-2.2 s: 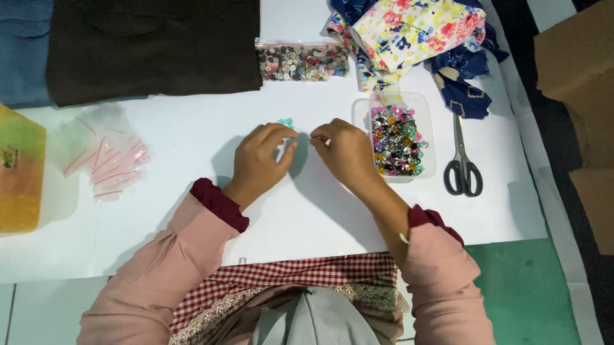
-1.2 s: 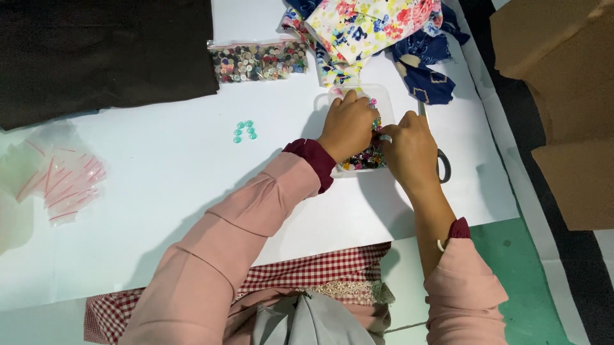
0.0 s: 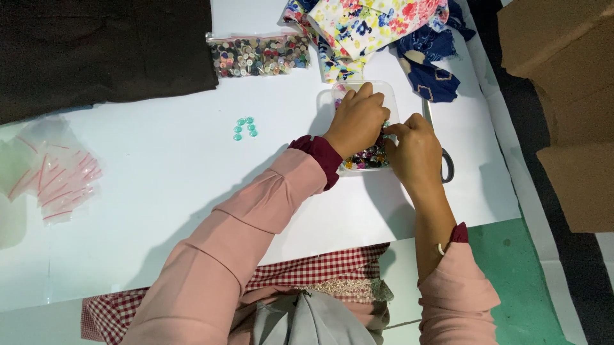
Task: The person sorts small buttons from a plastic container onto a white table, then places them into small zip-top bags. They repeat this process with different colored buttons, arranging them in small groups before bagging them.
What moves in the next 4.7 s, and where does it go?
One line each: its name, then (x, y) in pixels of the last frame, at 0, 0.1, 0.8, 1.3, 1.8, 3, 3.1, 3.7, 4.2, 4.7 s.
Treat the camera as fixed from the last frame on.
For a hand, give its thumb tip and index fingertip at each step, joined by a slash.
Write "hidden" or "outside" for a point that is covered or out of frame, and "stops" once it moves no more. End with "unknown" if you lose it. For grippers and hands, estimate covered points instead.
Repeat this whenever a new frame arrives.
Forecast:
turquoise button: hidden hidden hidden (377, 132) (266, 140) (256, 141) stops
left hand: (380, 118)/(382, 123) (382, 120)/(385, 123) (382, 123)/(386, 121) (351, 117)/(352, 111) (232, 156)/(224, 151) (213, 153)/(208, 144) (192, 163)/(186, 154) (12, 211)/outside (29, 208)/outside (7, 203)/outside
right hand: (393, 142)/(390, 133) (392, 142)/(390, 134) (394, 145)/(393, 136) (380, 136)/(378, 128) (268, 136)/(262, 133) (259, 132)/(251, 132) (249, 136)/(239, 138) (63, 193)/(51, 196) (29, 182)/outside (17, 187)/outside

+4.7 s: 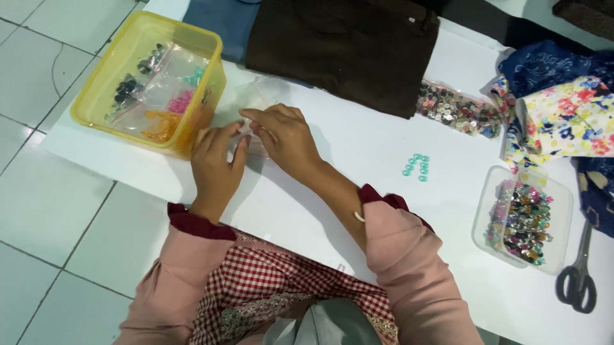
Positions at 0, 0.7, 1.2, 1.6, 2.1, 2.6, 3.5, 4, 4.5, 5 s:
small clear zip-top bag: (247, 132) (427, 138) (420, 140) (409, 151) (413, 149) (415, 143) (412, 142) stops
turquoise button: (425, 159) (425, 159) hidden hidden hidden hidden (446, 118) hidden hidden hidden
left hand: (244, 136)/(241, 127) (428, 140)/(432, 135) (425, 145)/(408, 144) (417, 147)/(407, 147) (429, 165)/(433, 131) (427, 150)/(424, 123) stops
right hand: (256, 127)/(244, 111) (442, 136)/(446, 114) (439, 141)/(436, 133) (423, 149)/(420, 143) (427, 154)/(422, 145) (437, 151)/(431, 148) (445, 126)/(450, 114) (430, 140)/(433, 124) (433, 168)/(426, 162) (425, 168)/(417, 161)

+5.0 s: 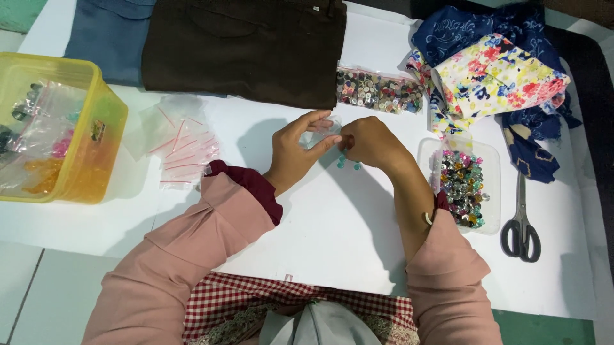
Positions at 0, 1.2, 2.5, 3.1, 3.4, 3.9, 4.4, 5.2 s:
small clear zip-top bag: (319, 132) (320, 134) (317, 129) (317, 128) (321, 133) (320, 136) (318, 130) (133, 144)
turquoise button: (342, 159) (342, 159) (342, 159) (346, 134) (349, 119) hidden hidden hidden
left hand: (339, 138)/(328, 113) (339, 138)/(329, 113) (336, 133)/(325, 109) (335, 133)/(324, 108) (342, 140)/(333, 115) (341, 140)/(330, 115) (320, 124)/(317, 108) (95, 139)/(84, 133)
right hand: (352, 153)/(343, 148) (354, 168)/(355, 156) (353, 138)/(350, 131) (350, 155)/(344, 147) (344, 130)/(342, 111) (327, 127)/(334, 113) (328, 123)/(330, 115) (164, 150)/(157, 103)

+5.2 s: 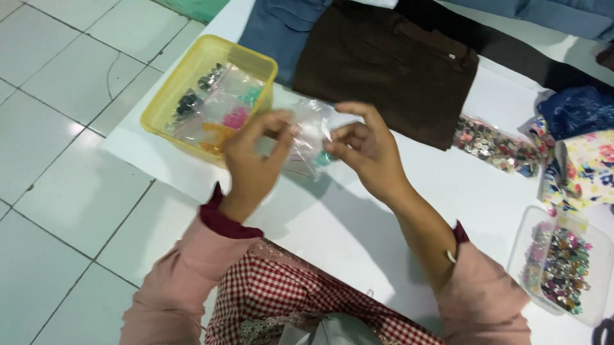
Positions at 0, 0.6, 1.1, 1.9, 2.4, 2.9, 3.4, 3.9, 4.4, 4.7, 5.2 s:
small clear zip-top bag: (313, 136) (241, 93) (239, 86) hidden hidden hidden hidden hidden hidden hidden hidden
turquoise button: hidden hidden hidden hidden hidden hidden hidden hidden (513, 212) (498, 207) (476, 198)
turquoise button: hidden hidden hidden hidden hidden hidden hidden hidden (560, 225) (528, 216) (483, 202)
left hand: (294, 125)/(291, 118) (224, 88)/(231, 82) (216, 74)/(222, 64) (511, 218)/(528, 213) (579, 259)/(586, 255) (568, 254)/(571, 254) (574, 250)/(578, 253) (610, 258)/outside (515, 214)/(518, 211) (464, 195)/(470, 194) (475, 195)/(481, 192)
right hand: (327, 147)/(337, 107) (262, 80)/(250, 84) (268, 73)/(270, 89) (572, 224)/(573, 210) (603, 278)/(602, 265) (593, 279)/(591, 265) (609, 272)/(611, 259) outside (562, 232)/(568, 224) (482, 208)/(483, 202) (493, 215)/(497, 207)

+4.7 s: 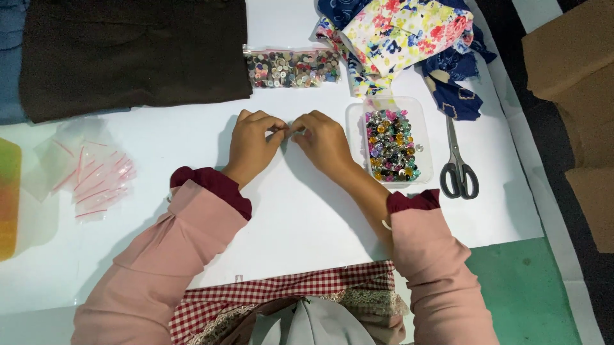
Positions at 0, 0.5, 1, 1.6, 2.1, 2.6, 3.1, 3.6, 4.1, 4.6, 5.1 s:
turquoise button: (306, 127) (288, 130) stops
turquoise button: (325, 123) (294, 130) stops
turquoise button: hidden hidden hidden hidden hidden hidden (326, 141) (282, 137) stops
turquoise button: hidden hidden hidden hidden hidden hidden (351, 141) (295, 134) stops
left hand: (280, 132)/(284, 128) (283, 128)/(285, 123) (381, 160)/(383, 155) (398, 146)/(405, 137) (397, 158)/(401, 159) (402, 157)/(404, 152) (323, 149)/(321, 140) (277, 141)/(279, 135) (276, 142)/(279, 131) (330, 151)/(335, 143) (394, 124)/(396, 125)
right hand: (299, 135)/(293, 130) (307, 137)/(303, 129) (420, 171)/(413, 159) (420, 143)/(418, 132) (418, 163)/(415, 152) (417, 162)/(416, 154) (352, 142)/(359, 136) (302, 133)/(304, 134) (304, 136)/(303, 134) (424, 151)/(419, 144) (414, 173)/(418, 165)

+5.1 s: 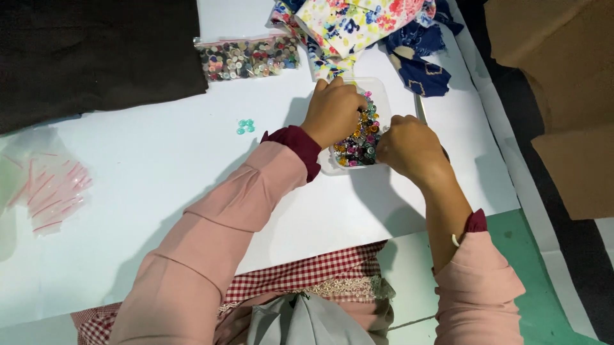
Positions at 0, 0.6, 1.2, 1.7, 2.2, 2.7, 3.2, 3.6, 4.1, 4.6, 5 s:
turquoise button: hidden hidden (337, 121) (233, 143) (240, 138) stops
turquoise button: hidden hidden hidden (259, 143) (247, 139) stops
turquoise button: hidden hidden hidden hidden hidden hidden hidden hidden hidden (289, 122) (232, 148)
turquoise button: hidden hidden hidden hidden hidden hidden hidden hidden hidden (331, 126) (252, 145)
left hand: (355, 110)/(358, 111) (353, 112)/(352, 112) (333, 128)/(333, 117) (228, 147)/(224, 143) (234, 148)/(232, 136) (233, 139)/(234, 129) (347, 139)/(353, 130) (355, 109)/(358, 109) (358, 114)/(357, 109) (292, 126)/(285, 121) (229, 152)/(225, 146)
right hand: (379, 158)/(383, 150) (378, 137)/(376, 129) (369, 132)/(367, 125) (259, 144)/(255, 140) (250, 138)/(245, 135) (292, 121)/(286, 109) (381, 138)/(378, 131) (381, 141)/(381, 136) (382, 138)/(381, 133) (335, 129)/(335, 122) (257, 147)/(252, 139)

